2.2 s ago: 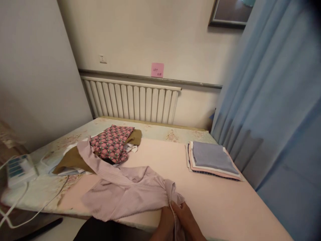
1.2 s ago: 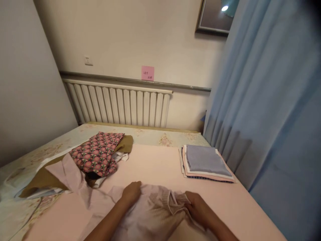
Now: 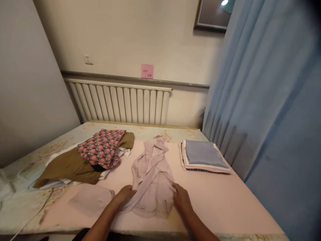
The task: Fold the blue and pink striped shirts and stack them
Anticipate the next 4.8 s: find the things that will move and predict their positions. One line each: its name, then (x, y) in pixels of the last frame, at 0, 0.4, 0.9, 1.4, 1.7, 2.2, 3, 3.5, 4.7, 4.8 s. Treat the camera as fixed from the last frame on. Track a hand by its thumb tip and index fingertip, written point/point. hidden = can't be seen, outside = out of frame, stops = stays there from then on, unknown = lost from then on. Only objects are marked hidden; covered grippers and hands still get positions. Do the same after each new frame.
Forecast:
pale pink long-sleeved shirt: (151, 183) (154, 185) (157, 185) (158, 176) (163, 183) (160, 184) (157, 188) stops
left hand: (135, 192)/(132, 195) (137, 201)/(133, 201) (139, 210)/(139, 210) (201, 165)/(200, 156) (158, 175)/(158, 167) (140, 181)/(137, 182) (130, 199)/(130, 194) (129, 189)/(128, 190) (126, 187)/(126, 191) (126, 187)/(126, 191)
right hand: (177, 194)/(172, 185) (183, 196)/(178, 189) (183, 196)/(178, 192) (182, 196)/(177, 192) (183, 196)/(177, 194) stops

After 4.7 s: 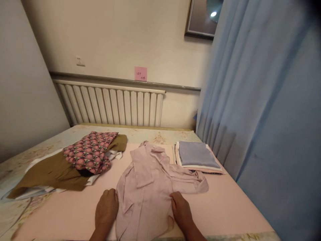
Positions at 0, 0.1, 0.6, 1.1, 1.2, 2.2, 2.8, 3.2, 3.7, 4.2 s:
pale pink long-sleeved shirt: (148, 192) (149, 192) (149, 192) (148, 192) (149, 193) (148, 192) (146, 188) (142, 188) stops
left hand: (115, 192)/(116, 196) (115, 192)/(116, 196) (116, 193)/(116, 196) (115, 192)/(115, 197) (115, 192)/(116, 196) (115, 189)/(116, 194) (120, 176)/(121, 178) (126, 177)/(126, 177) (121, 177)/(122, 179) (121, 180)/(122, 182)
right hand: (175, 200)/(170, 198) (175, 200)/(170, 198) (175, 200)/(170, 198) (175, 200)/(170, 198) (175, 200)/(170, 198) (174, 199)/(170, 198) (172, 194)/(169, 192) (150, 185)/(145, 180) (151, 169)/(148, 168) (160, 201)/(157, 203)

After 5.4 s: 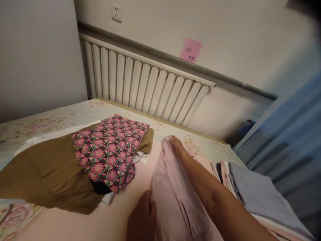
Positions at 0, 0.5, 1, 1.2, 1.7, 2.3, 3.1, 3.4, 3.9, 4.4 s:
pale pink long-sleeved shirt: (178, 201) (183, 209) (184, 219) (186, 223) (187, 222) (186, 220) stops
left hand: (152, 202)/(152, 193) (153, 203)/(153, 191) (155, 203)/(156, 193) (160, 208)/(162, 205) (159, 209)/(160, 210) (154, 203)/(154, 199) (152, 205)/(155, 202) (147, 200)/(151, 196) (142, 199)/(146, 195) (151, 199)/(146, 190)

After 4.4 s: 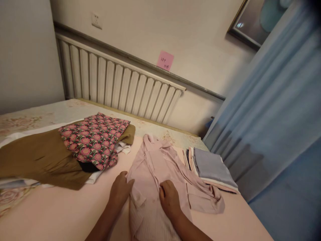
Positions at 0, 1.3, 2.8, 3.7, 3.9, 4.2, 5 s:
pale pink long-sleeved shirt: (156, 187) (159, 193) (156, 202) (161, 202) (161, 202) (159, 189) (158, 183)
left hand: (131, 178)/(127, 173) (118, 194)/(119, 190) (99, 227)/(99, 220) (110, 223)/(110, 207) (134, 205)/(133, 194) (139, 192)/(139, 182) (137, 193)/(139, 184)
right hand: (163, 189)/(160, 189) (196, 215)/(193, 211) (196, 233)/(190, 220) (201, 227)/(194, 218) (200, 201)/(197, 204) (186, 168)/(186, 172) (178, 149)/(179, 150)

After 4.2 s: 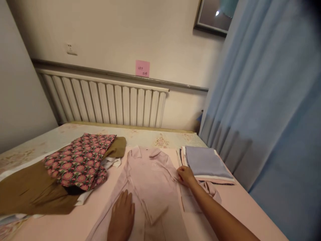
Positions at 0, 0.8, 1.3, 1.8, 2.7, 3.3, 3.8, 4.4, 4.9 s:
pale pink long-sleeved shirt: (150, 197) (153, 191) (153, 189) (152, 189) (148, 197) (151, 201) (149, 203) (142, 204) (143, 202)
left hand: (131, 205)/(131, 194) (132, 206)/(133, 195) (132, 206)/(134, 196) (131, 205)/(134, 194) (132, 202)/(133, 192) (132, 201)/(133, 191) (131, 200)/(133, 192) (131, 191)/(136, 192) (132, 193)/(136, 201)
right hand: (177, 170)/(177, 174) (171, 151)/(172, 152) (159, 148)/(158, 148) (156, 152)/(154, 154) (194, 199)/(193, 197) (213, 201)/(215, 204) (218, 178)/(218, 178) (183, 155)/(183, 154) (154, 200)/(151, 201)

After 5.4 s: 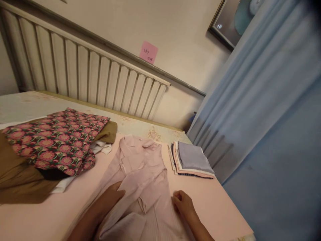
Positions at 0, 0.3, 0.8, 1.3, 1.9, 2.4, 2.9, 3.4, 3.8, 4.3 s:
left hand: (127, 192)/(133, 189) (126, 187)/(133, 182) (127, 189)/(134, 182) (127, 190)/(134, 184) (128, 188)/(135, 180) (127, 187)/(134, 181) (126, 188)/(132, 184) (126, 188)/(131, 186) stops
right hand: (175, 197)/(175, 200) (174, 202)/(172, 205) (155, 204)/(151, 201) (176, 207)/(174, 201) (174, 212)/(176, 214) (170, 209)/(168, 203) (166, 212)/(162, 207) (168, 211)/(162, 210) stops

